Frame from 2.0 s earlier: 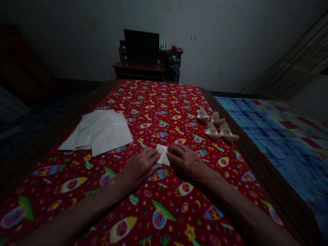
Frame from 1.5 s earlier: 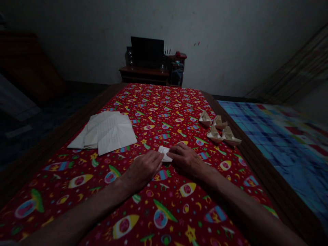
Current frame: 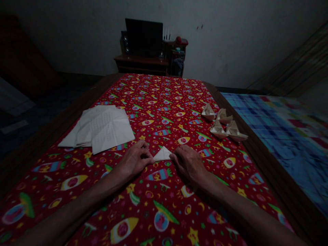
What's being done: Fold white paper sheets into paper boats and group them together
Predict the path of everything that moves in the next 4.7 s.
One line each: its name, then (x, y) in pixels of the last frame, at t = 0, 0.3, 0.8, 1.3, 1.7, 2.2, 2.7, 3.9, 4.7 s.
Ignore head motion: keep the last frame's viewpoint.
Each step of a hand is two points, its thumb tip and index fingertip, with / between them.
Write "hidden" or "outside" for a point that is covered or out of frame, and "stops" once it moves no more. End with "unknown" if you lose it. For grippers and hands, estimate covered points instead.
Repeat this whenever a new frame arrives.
left hand: (153, 159)/(152, 160) (154, 156)/(151, 159) (153, 163)/(167, 157) (149, 169)/(168, 159) (145, 169)/(166, 158) (136, 171)/(154, 159) (154, 149)/(162, 149) (162, 153)/(167, 141) (158, 158)/(167, 153)
right hand: (172, 155)/(176, 160) (172, 155)/(176, 159) (172, 156)/(176, 159) (174, 156)/(177, 159) (174, 172)/(163, 160) (174, 169)/(169, 162) (168, 158)/(168, 159) (168, 155)/(166, 154) (171, 158)/(165, 152)

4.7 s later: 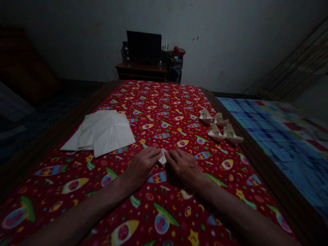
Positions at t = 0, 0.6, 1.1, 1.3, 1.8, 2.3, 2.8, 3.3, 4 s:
white paper folded into a boat: (163, 157) (162, 157) (164, 166) (165, 165) (166, 160) (167, 158) (166, 159) stops
left hand: (158, 161)/(167, 155) (155, 158)/(164, 144) (159, 155)/(162, 158) (160, 157)/(160, 159) (161, 157)/(166, 151) (166, 164)/(167, 146) (161, 163)/(167, 157) (162, 165)/(164, 166) (159, 158)/(156, 161)
right hand: (170, 161)/(165, 154) (171, 159)/(167, 153) (171, 160)/(165, 159) (171, 160)/(165, 159) (173, 156)/(167, 155) (175, 156)/(172, 156) (173, 161)/(167, 157) (173, 161)/(171, 161) (172, 156)/(175, 161)

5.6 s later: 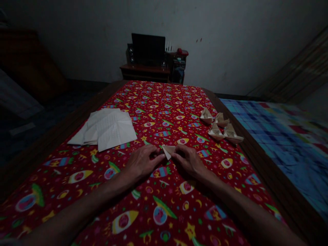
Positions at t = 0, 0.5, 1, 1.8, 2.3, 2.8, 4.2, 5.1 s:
white paper folded into a boat: (168, 151) (164, 150) (162, 151) (160, 153) (160, 153) (160, 152) (161, 153) (163, 157)
left hand: (164, 156)/(158, 158) (157, 151)/(158, 150) (157, 155)/(158, 156) (156, 148)/(154, 151) (156, 147)/(151, 152) (160, 148)/(156, 151) (158, 147)/(157, 150) (160, 151)/(162, 151)
right hand: (173, 154)/(175, 157) (165, 160)/(167, 158) (169, 157)/(167, 157) (167, 151)/(170, 155) (164, 151)/(169, 153) (163, 151)/(167, 152) (167, 149)/(168, 148) (167, 152)/(165, 152)

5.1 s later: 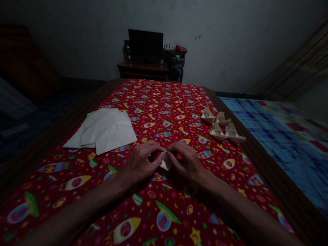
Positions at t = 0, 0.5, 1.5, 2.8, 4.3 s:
white paper folded into a boat: (166, 160) (166, 157) (164, 151) (166, 158) (169, 153)
left hand: (162, 154)/(164, 153) (161, 153)/(162, 154) (155, 153)/(153, 153) (163, 160)/(168, 151) (160, 152)/(161, 154)
right hand: (170, 155)/(168, 155) (173, 150)/(171, 153) (181, 152)/(181, 155) (169, 161)/(168, 160) (183, 161)/(181, 160)

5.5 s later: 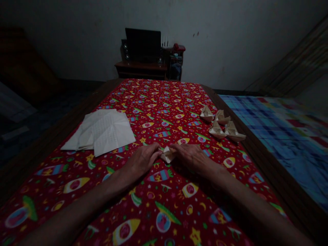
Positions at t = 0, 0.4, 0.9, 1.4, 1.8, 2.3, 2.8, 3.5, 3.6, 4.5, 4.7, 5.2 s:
white paper folded into a boat: (167, 154) (168, 152) (170, 149) (173, 147) (172, 149) (173, 148) (172, 151) (174, 152) (175, 150) (227, 123) (222, 125) (219, 127)
left hand: (161, 153)/(161, 155) (161, 146)/(161, 146) (166, 151)/(166, 149) (168, 153)/(168, 151) (167, 153)/(167, 149) (168, 154)/(168, 149) (170, 158)/(172, 157) (168, 162)/(174, 154) (167, 160)/(173, 152) (166, 161)/(173, 153) (166, 162)/(173, 156) (167, 164)/(175, 159)
right hand: (178, 156)/(173, 152) (177, 155)/(177, 156) (175, 152)/(176, 156) (177, 149)/(178, 155) (177, 149)/(177, 156) (176, 151)/(177, 158) (176, 157)/(177, 164) (178, 158)/(176, 164) (179, 156)/(177, 163) (233, 121)/(230, 125) (227, 125)/(226, 129) (222, 123)/(223, 124)

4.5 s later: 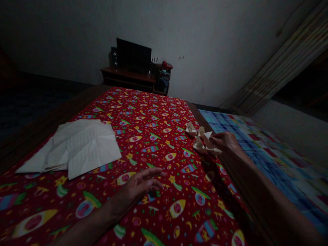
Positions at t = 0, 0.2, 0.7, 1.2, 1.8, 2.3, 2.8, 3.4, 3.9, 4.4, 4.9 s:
white paper folded into a boat: (207, 139) (204, 140) stops
left hand: (154, 180)/(162, 171) (155, 181)/(162, 173) (156, 184)/(163, 177) (156, 185)/(165, 181) (190, 152)/(194, 148) (198, 149)/(199, 151) (198, 148)/(198, 151) (197, 149)/(198, 152) stops
right hand: (212, 138)/(210, 141) (207, 141)/(207, 144) (204, 139)/(204, 139) (203, 139)/(204, 139) (204, 138)/(204, 139) (205, 141)/(204, 141) (207, 140)/(204, 141) (202, 137)/(200, 140) (204, 140)/(202, 143) (202, 143)/(201, 144) (202, 147)/(202, 148)

